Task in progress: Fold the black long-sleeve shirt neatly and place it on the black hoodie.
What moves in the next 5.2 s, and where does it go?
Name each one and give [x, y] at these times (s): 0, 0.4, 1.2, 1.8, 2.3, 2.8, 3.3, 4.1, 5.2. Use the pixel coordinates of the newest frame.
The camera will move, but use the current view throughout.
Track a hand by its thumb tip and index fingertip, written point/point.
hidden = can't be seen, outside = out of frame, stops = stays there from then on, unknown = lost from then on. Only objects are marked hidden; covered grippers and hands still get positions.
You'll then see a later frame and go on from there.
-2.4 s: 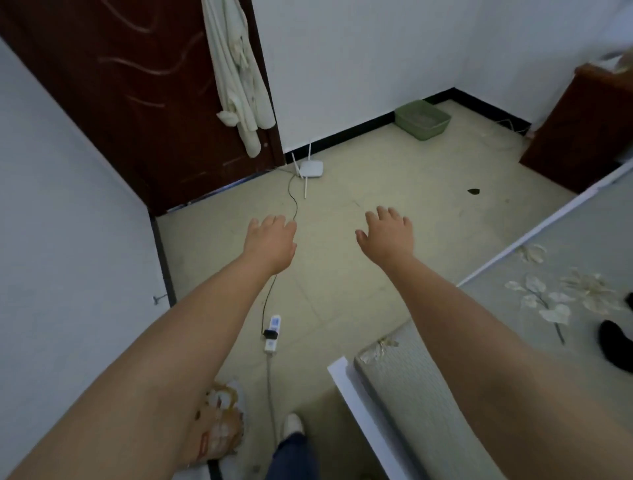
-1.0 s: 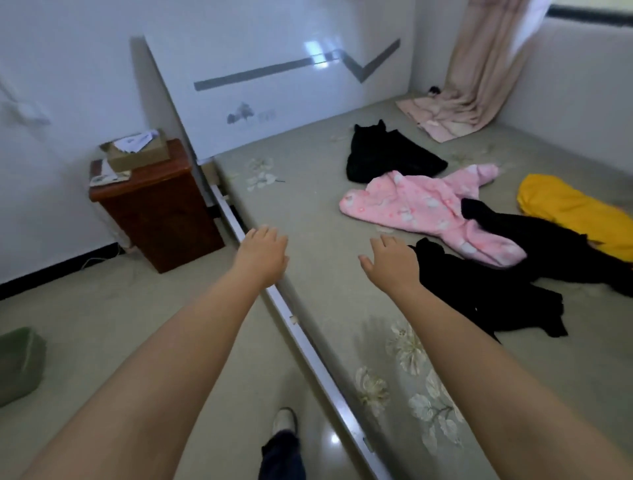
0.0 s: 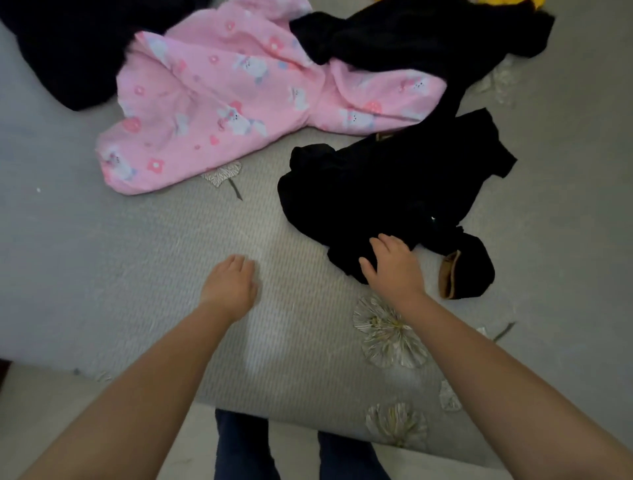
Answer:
black long-sleeve shirt: [84, 40] [84, 40] [84, 40] [36, 69] outside outside outside outside hidden
left hand: [255, 275]/[250, 256] [161, 217]/[161, 196] [8, 151]/[16, 146] [10, 173]/[16, 163] outside/[11, 284] outside outside outside unknown
right hand: [361, 256]/[371, 233] [212, 193]/[229, 175] [83, 103]/[92, 87] [84, 182]/[90, 182] [61, 287]/[77, 295] outside outside outside/[21, 180] unknown

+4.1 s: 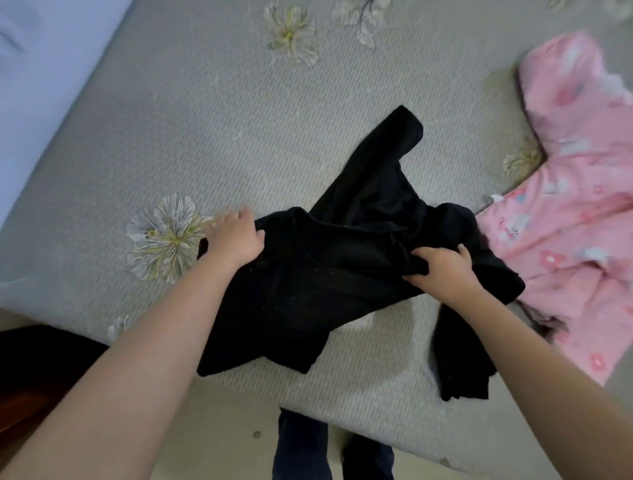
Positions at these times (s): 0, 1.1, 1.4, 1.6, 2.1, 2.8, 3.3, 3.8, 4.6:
black long-sleeve shirt: [341, 265] hidden hidden hidden hidden hidden hidden outside [316, 185]

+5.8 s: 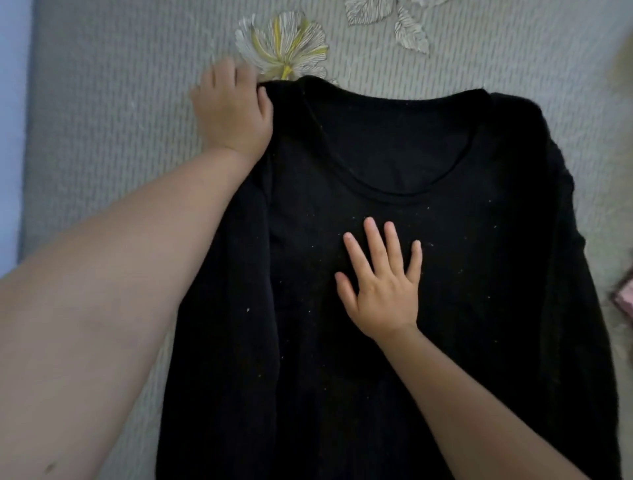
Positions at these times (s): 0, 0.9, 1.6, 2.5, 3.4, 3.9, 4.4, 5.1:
black long-sleeve shirt: [391, 317] [390, 379] [454, 441] [402, 371] [390, 331] [388, 348] [395, 351] [403, 340]
left hand: [257, 89]/[242, 77] outside [452, 360]/[451, 327] [230, 330]/[217, 335] [175, 136]/[177, 131] [260, 277]/[244, 226] [272, 276]/[250, 222] [461, 404]/[454, 350]
right hand: [340, 273]/[351, 242] [371, 373]/[363, 328] [557, 414]/[554, 379] [555, 363]/[600, 358] [535, 189]/[520, 179] [478, 217]/[504, 174] [482, 264]/[495, 224] outside

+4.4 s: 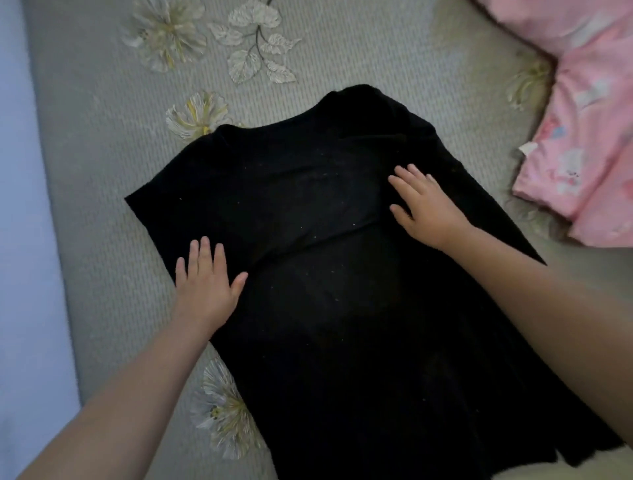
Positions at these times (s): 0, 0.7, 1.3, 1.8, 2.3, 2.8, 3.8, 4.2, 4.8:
black long-sleeve shirt: [356, 297] [351, 283] [357, 283] [356, 319] [342, 302] [343, 304] [347, 299] [331, 278] [330, 270]
left hand: [242, 270]/[214, 238] [427, 322]/[403, 280] [424, 319]/[402, 278] [276, 227]/[250, 193] [221, 238]/[193, 240] [193, 284]/[172, 274] [205, 247]/[210, 251] [211, 220]/[210, 225] [188, 205]/[183, 199]
right hand: [389, 205]/[390, 174] [599, 314]/[605, 329] [622, 262]/[613, 255] [400, 79]/[395, 104] [407, 230]/[406, 187] [460, 235]/[453, 235] [435, 96]/[436, 92] [444, 137]/[449, 136] [442, 96]/[442, 81]

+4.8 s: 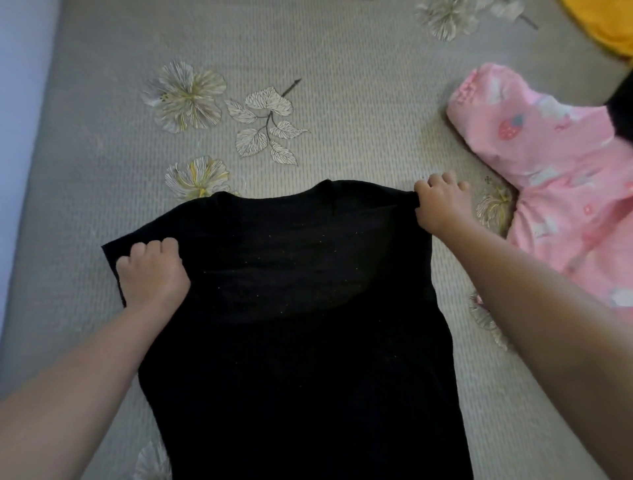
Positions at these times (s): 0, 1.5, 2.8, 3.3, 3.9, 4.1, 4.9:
black long-sleeve shirt: [297, 346] [316, 362] [316, 362] [316, 362] outside outside [315, 400]
left hand: [165, 263]/[161, 256] outside outside outside outside outside [138, 345]/[146, 333]
right hand: [421, 204]/[422, 191] [443, 436]/[440, 398] outside outside outside outside [451, 290]/[447, 271]

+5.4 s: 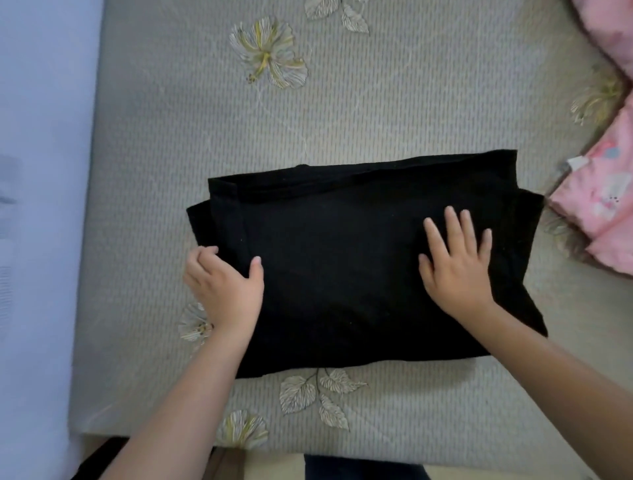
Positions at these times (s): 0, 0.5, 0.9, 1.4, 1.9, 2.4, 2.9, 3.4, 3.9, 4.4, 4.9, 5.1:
black long-sleeve shirt: [366, 262] [366, 262] [364, 261] [364, 265] [363, 266] [370, 262] [367, 260] [363, 262] [369, 267] [358, 264] [334, 264] [336, 263]
left hand: [253, 260]/[211, 253] [249, 362]/[221, 360] [238, 364]/[233, 359] [205, 365]/[208, 359] [196, 362]/[190, 358] [232, 375]/[220, 375] [215, 380]/[217, 373] [173, 377]/[181, 377] [188, 374]/[174, 341] [235, 259]/[200, 228] [354, 331]/[340, 288] [353, 338]/[342, 292]
right hand: [421, 255]/[429, 227] [370, 319]/[372, 285] [358, 321]/[362, 286] [360, 324]/[364, 289] [357, 320]/[361, 283] [358, 322]/[361, 284] [358, 323]/[360, 284] [359, 323]/[361, 284] [358, 325]/[360, 287] [362, 320]/[358, 285] [524, 339]/[519, 349] [559, 342]/[544, 350]

